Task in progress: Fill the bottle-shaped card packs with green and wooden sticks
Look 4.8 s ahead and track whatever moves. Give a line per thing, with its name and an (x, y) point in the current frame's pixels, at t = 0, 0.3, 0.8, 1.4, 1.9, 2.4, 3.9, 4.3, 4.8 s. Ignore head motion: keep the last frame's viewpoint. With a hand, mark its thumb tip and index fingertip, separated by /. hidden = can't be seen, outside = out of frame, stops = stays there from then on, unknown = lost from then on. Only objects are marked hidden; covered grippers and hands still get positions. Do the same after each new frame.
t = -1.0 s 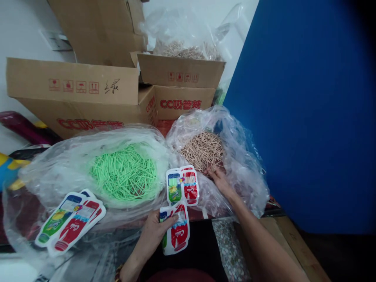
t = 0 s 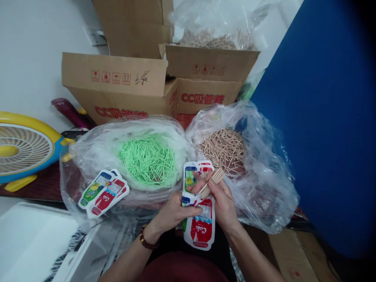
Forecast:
bottle-shaped card pack: (198, 222) (196, 217) (189, 208) (184, 198) (183, 200) (196, 183) (191, 187) stops
bottle-shaped card pack: (102, 193) (102, 193) (102, 193) (102, 193) (102, 193) (102, 193) (102, 196) (87, 190) (99, 212)
bunch of wooden sticks: (211, 183) (212, 186) (196, 198) (190, 191) (189, 192) (205, 176) hidden hidden hidden
left hand: (202, 211)/(204, 198) (202, 209)/(204, 188) (194, 195)/(194, 197) (185, 190)/(182, 184) (187, 194)/(185, 194) (184, 182)/(178, 168) (95, 182)/(96, 181) (74, 184)/(77, 187) (82, 205)/(92, 199)
right hand: (209, 181)/(204, 177) (209, 186)/(205, 185) (200, 187)/(190, 178) (188, 198)/(186, 190) (187, 198)/(186, 190) (203, 182)/(204, 178) (150, 167)/(146, 165) (142, 177)/(149, 172) (145, 172)/(150, 172)

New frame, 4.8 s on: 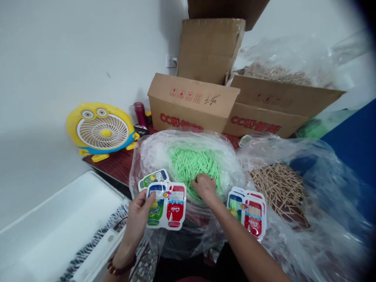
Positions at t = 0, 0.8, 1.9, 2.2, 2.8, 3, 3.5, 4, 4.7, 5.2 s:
bottle-shaped card pack: (166, 205) (174, 212) (187, 234) (188, 246) (186, 248) (185, 249) (186, 245) (189, 248) (196, 252) (206, 248)
bunch of green sticks: hidden hidden (204, 182) (212, 175) (208, 180) (207, 182) (204, 186) (206, 188) (216, 186) (218, 196)
left hand: (157, 194)/(157, 190) (165, 200)/(165, 197) (181, 214)/(183, 215) (182, 220)/(183, 222) (182, 220)/(183, 224) (181, 220)/(182, 223) (183, 219)/(183, 222) (185, 222)/(185, 224) (191, 222)/(189, 227) (200, 217)/(200, 222)
right hand: (193, 180)/(196, 181) (195, 184)/(196, 184) (201, 183)/(200, 184) (210, 175)/(207, 176) (209, 190)/(203, 190) (206, 186)/(204, 187) (202, 186)/(201, 187) (203, 188)/(199, 190) (220, 179)/(219, 179) (224, 190)/(221, 188)

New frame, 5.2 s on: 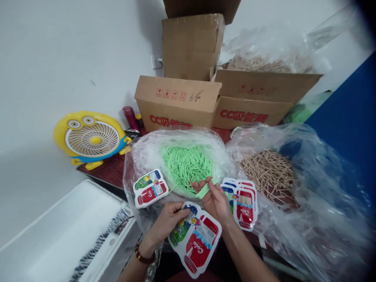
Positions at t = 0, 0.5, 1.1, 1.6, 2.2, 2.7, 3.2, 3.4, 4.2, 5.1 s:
bottle-shaped card pack: (194, 237) (200, 235) (196, 229) (200, 203) (203, 212) (206, 214) (210, 218) (210, 218) (229, 237) (227, 238)
bunch of green sticks: (206, 189) (205, 196) (190, 208) (195, 198) (195, 202) (196, 205) (198, 208) (199, 208) hidden hidden
left hand: (190, 210)/(192, 215) (194, 209)/(197, 214) (193, 199)/(194, 206) (190, 194)/(192, 204) (200, 207)/(201, 202) (204, 212)/(204, 203) (205, 214)/(205, 207) (208, 215)/(206, 205) (232, 224)/(229, 225) (232, 226)/(228, 226)
right hand: (210, 182)/(208, 180) (207, 189)/(205, 189) (196, 202)/(190, 186) (207, 196)/(210, 205) (207, 196)/(209, 203) (212, 199)/(214, 204) (215, 200)/(218, 205) (214, 203)/(218, 208) (235, 218)/(239, 224) unknown

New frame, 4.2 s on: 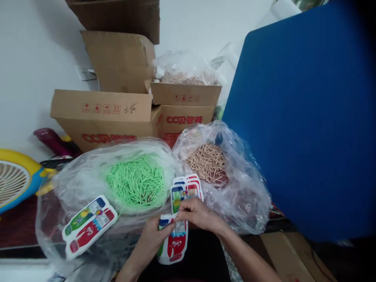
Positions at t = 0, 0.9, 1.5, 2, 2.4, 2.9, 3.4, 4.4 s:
bottle-shaped card pack: (173, 237) (173, 240) (175, 241) (177, 243) (177, 243) (186, 232) (183, 234) (188, 233)
bunch of wooden sticks: hidden hidden (217, 171) (215, 174) (214, 174) (216, 172) (216, 176) (202, 197)
left hand: (175, 223)/(175, 225) (176, 225)/(175, 226) (179, 224)/(178, 227) (180, 225)/(180, 227) (180, 226)/(179, 228) (189, 216)/(190, 214) (187, 218)/(188, 216) (191, 220)/(191, 218)

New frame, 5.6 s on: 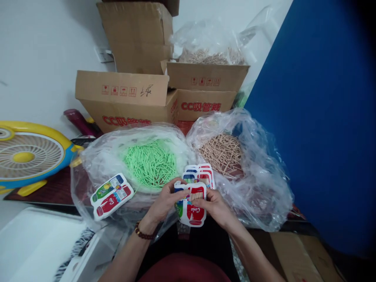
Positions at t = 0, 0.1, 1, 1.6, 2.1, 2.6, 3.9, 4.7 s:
bottle-shaped card pack: (190, 204) (189, 204) (184, 203) (183, 206) (184, 206) (195, 190) (189, 191) (189, 191)
bunch of wooden sticks: (197, 195) (195, 195) (191, 195) (190, 197) (192, 197) (202, 182) hidden hidden
left hand: (190, 193)/(187, 188) (191, 195)/(188, 190) (190, 195)/(189, 193) (188, 195)/(186, 197) (184, 191)/(182, 194) (184, 188)/(184, 173) (110, 183)/(109, 181) (103, 177)/(106, 180)
right hand: (193, 202)/(192, 195) (192, 202)/(191, 195) (191, 203)/(189, 193) (192, 204)/(194, 201) (190, 204)/(187, 197) (204, 187)/(209, 178) (134, 192)/(133, 193) (151, 178)/(155, 175)

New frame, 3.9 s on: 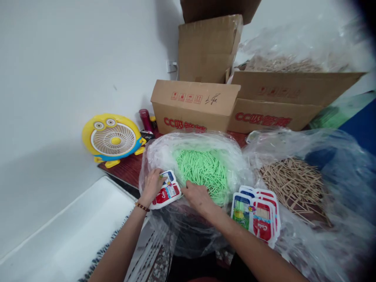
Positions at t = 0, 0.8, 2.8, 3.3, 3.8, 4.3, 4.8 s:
bottle-shaped card pack: (164, 189) (164, 188) (167, 201) (178, 209) (189, 223) (194, 237) (197, 236)
bunch of green sticks: hidden hidden hidden (213, 174) (207, 181) stops
left hand: (165, 177)/(164, 174) (161, 170)/(161, 172) (157, 191)/(155, 186) (167, 196)/(165, 189) (181, 205)/(182, 200) (188, 212)/(188, 212) (190, 213)/(189, 217)
right hand: (187, 194)/(184, 194) (201, 184)/(204, 182) (202, 175)/(201, 175) (211, 172)/(208, 174) (204, 182)/(203, 182) (207, 179)/(205, 180) (207, 177)/(206, 183)

